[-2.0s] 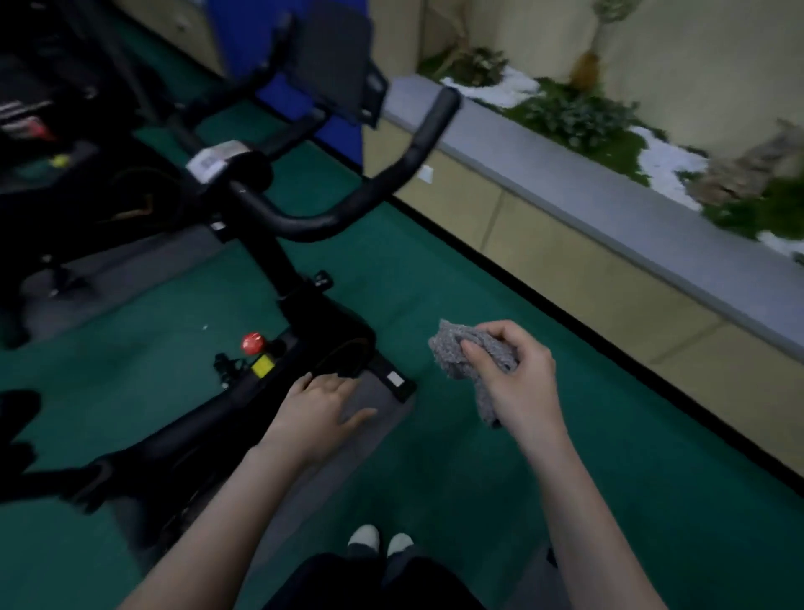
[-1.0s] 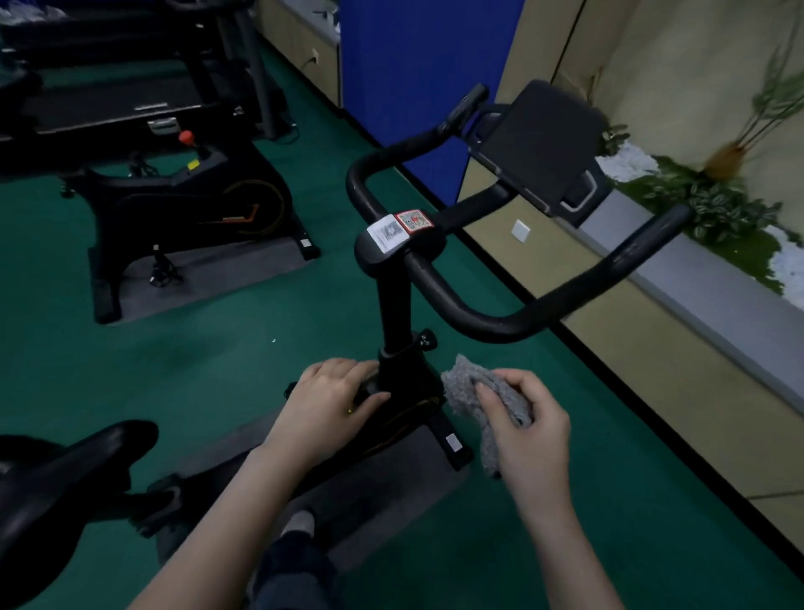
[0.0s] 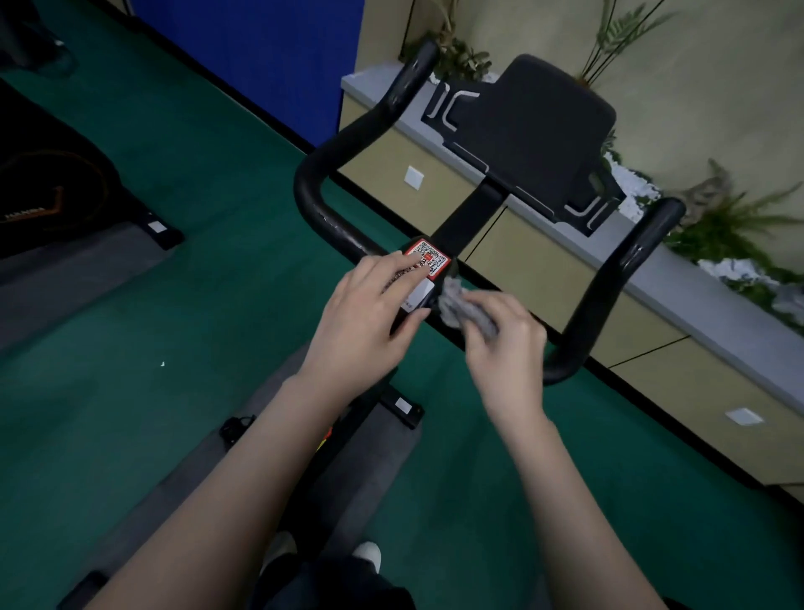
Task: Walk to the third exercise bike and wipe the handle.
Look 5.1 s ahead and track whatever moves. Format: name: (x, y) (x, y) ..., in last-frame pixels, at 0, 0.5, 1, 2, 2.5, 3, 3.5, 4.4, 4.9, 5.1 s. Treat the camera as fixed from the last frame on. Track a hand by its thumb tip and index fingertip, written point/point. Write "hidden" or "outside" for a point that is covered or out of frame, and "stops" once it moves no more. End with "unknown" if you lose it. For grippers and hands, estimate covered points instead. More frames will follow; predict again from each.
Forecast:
gray cleaning cloth: (466, 309) (471, 306) (481, 313) (463, 345) (426, 364) (461, 386) (471, 400) (499, 359) (525, 355) (498, 345)
left hand: (422, 310)/(419, 267) (424, 308)/(421, 266) (424, 308)/(421, 269) (422, 310)/(419, 267) (420, 311)/(420, 267) (418, 312)/(420, 267) (464, 334)/(459, 298) (460, 337)/(458, 305) stops
right hand: (468, 315)/(460, 296) (453, 307)/(453, 295) (459, 302)/(452, 307) (477, 356)/(468, 334) (433, 346)/(437, 338) (455, 361)/(462, 356) (475, 373)/(478, 371) (498, 365)/(501, 340) (494, 339)/(515, 339) (490, 339)/(491, 334)

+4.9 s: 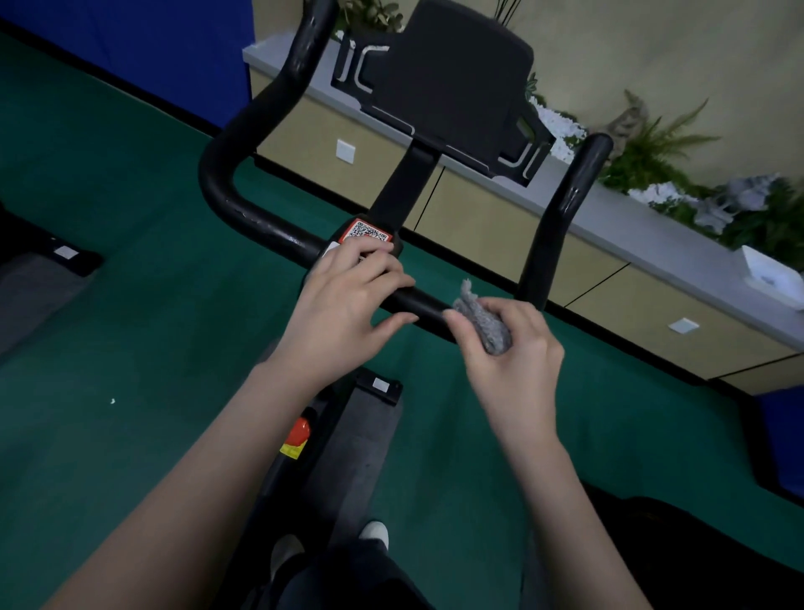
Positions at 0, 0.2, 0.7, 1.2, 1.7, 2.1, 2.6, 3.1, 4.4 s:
gray cleaning cloth: (484, 321) (456, 315) (462, 296) (473, 288) (500, 293) (533, 305) (537, 338) (491, 359) (546, 316)
left hand: (415, 313)/(406, 281) (413, 313)/(407, 282) (414, 313)/(407, 282) (415, 313)/(406, 281) (416, 311)/(408, 281) (417, 313)/(407, 280) (419, 310)/(407, 281) (422, 313)/(407, 279) (500, 331)/(474, 318)
right hand: (451, 311)/(471, 306) (447, 311)/(447, 305) (453, 287)/(453, 292) (446, 295)/(453, 311) (490, 284)/(489, 288) (539, 308)/(537, 298) (541, 345)/(554, 332) (512, 346)/(504, 327) (537, 318)/(540, 305)

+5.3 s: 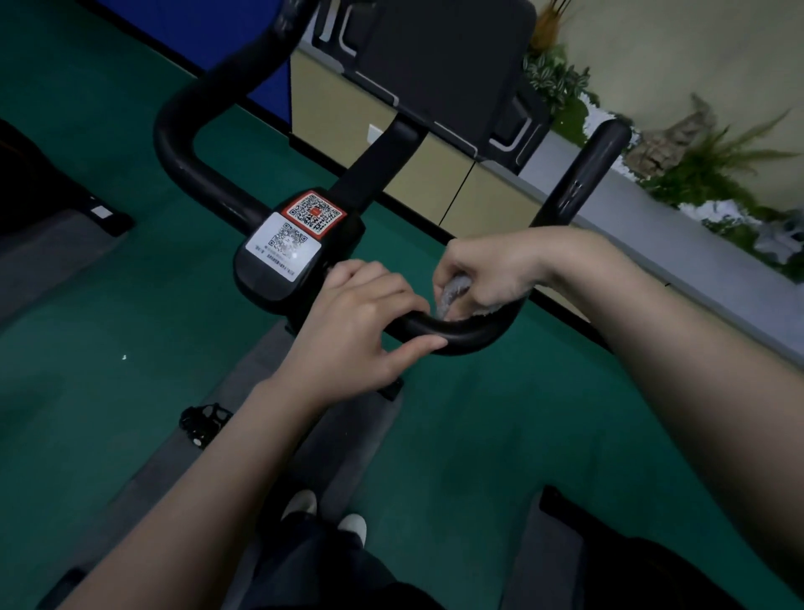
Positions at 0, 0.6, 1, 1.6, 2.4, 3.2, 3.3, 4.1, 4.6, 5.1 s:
gray cleaning cloth: (455, 293) (500, 290) (533, 260) (543, 297) (517, 317) (508, 244) (496, 249) (518, 232) (557, 252) (549, 273)
left hand: (451, 335)/(428, 316) (447, 331)/(425, 315) (449, 331)/(425, 317) (497, 335)/(471, 304) (497, 334)/(478, 305) (504, 334)/(483, 307) (501, 334)/(480, 308) (524, 292)/(491, 269) (538, 281)/(526, 243) (537, 282)/(527, 244)
right hand: (450, 318)/(444, 319) (495, 298)/(483, 281) (520, 258)/(517, 246) (541, 295)/(541, 278) (516, 304)/(514, 290) (501, 248)/(486, 243) (491, 260)/(476, 261) (528, 225)/(502, 228) (549, 265)/(563, 239) (544, 271)/(545, 253)

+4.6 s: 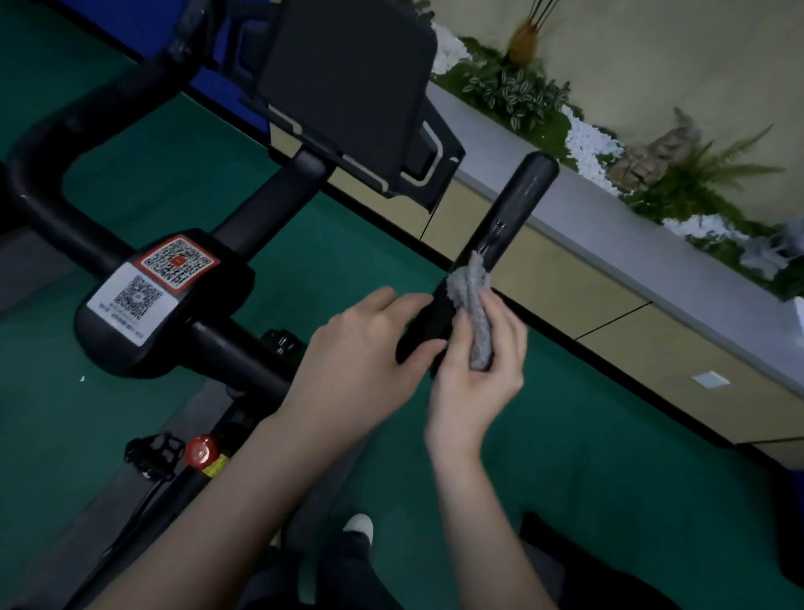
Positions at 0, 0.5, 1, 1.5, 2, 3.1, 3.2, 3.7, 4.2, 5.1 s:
gray cleaning cloth: (472, 302) (475, 319) (485, 297) (508, 228) (484, 224) (485, 217) (515, 200) (555, 165) (546, 144) (527, 244)
left hand: (445, 338)/(437, 291) (443, 339)/(438, 293) (467, 311)/(435, 263) (463, 307)/(447, 274) (464, 307)/(448, 275) (475, 287)/(448, 261) (477, 276)/(451, 249) (477, 271)/(465, 247) (480, 272)/(474, 249) (478, 273)/(468, 245)
right hand: (466, 316)/(478, 288) (469, 317)/(472, 296) (483, 289)/(486, 276) (499, 242)/(507, 219) (491, 220)/(479, 205) (489, 208)/(475, 200) (521, 196)/(511, 177) (544, 173)/(562, 147) (533, 139)/(529, 132) (518, 231)/(529, 217)

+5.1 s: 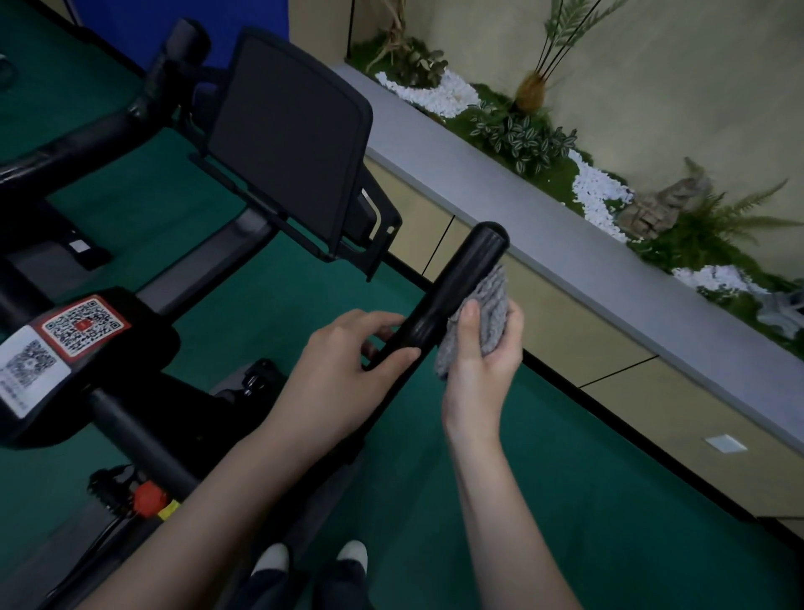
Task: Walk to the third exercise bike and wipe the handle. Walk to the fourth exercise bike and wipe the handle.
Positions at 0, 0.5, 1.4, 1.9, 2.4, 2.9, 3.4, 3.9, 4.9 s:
gray cleaning cloth: (477, 317) (536, 281) (439, 246) (516, 238) (494, 326) (554, 431) outside (777, 598) (610, 293)
left hand: (418, 348)/(414, 315) (419, 347)/(414, 316) (420, 347)/(411, 317) (418, 348)/(411, 318) (419, 348)/(410, 315) (453, 376)/(441, 324) (609, 552)/(592, 483) (619, 523)/(597, 467) (524, 326)/(497, 311)
right hand: (469, 303)/(480, 289) (521, 287)/(535, 267) (435, 250)/(424, 246) (516, 227)/(511, 219) (492, 316)/(499, 313) (554, 423)/(569, 413) outside (778, 595)/(789, 597) (609, 293)/(615, 286)

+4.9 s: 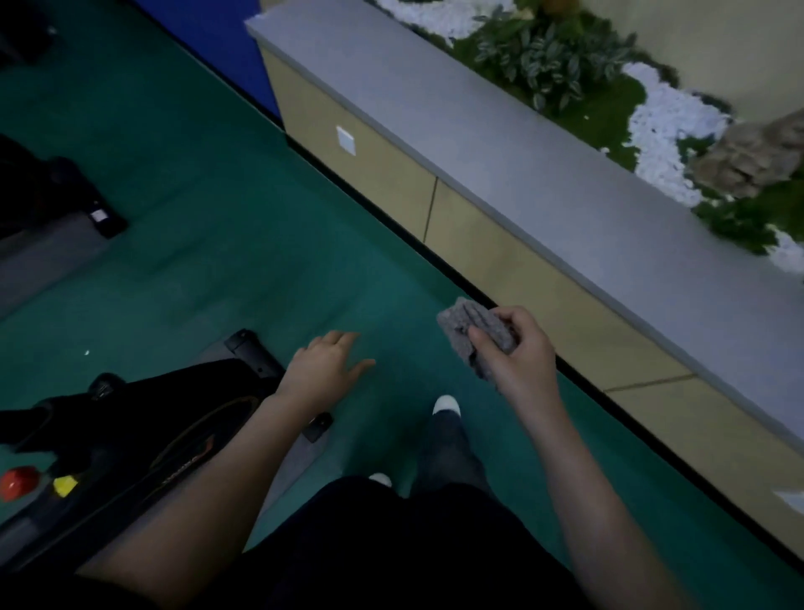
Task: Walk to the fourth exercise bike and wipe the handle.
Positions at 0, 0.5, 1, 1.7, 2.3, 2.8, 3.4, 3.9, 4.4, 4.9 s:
gray cleaning cloth: (472, 331) (544, 217) (432, 129) (243, 63) outside outside outside outside outside outside
left hand: (372, 359)/(356, 330) (413, 281)/(387, 261) (341, 203)/(318, 196) (218, 180)/(200, 194) (116, 106)/(97, 123) outside outside outside outside outside
right hand: (471, 329)/(482, 320) (538, 208)/(547, 198) (424, 124)/(429, 116) (239, 63)/(236, 51) outside outside outside outside outside outside

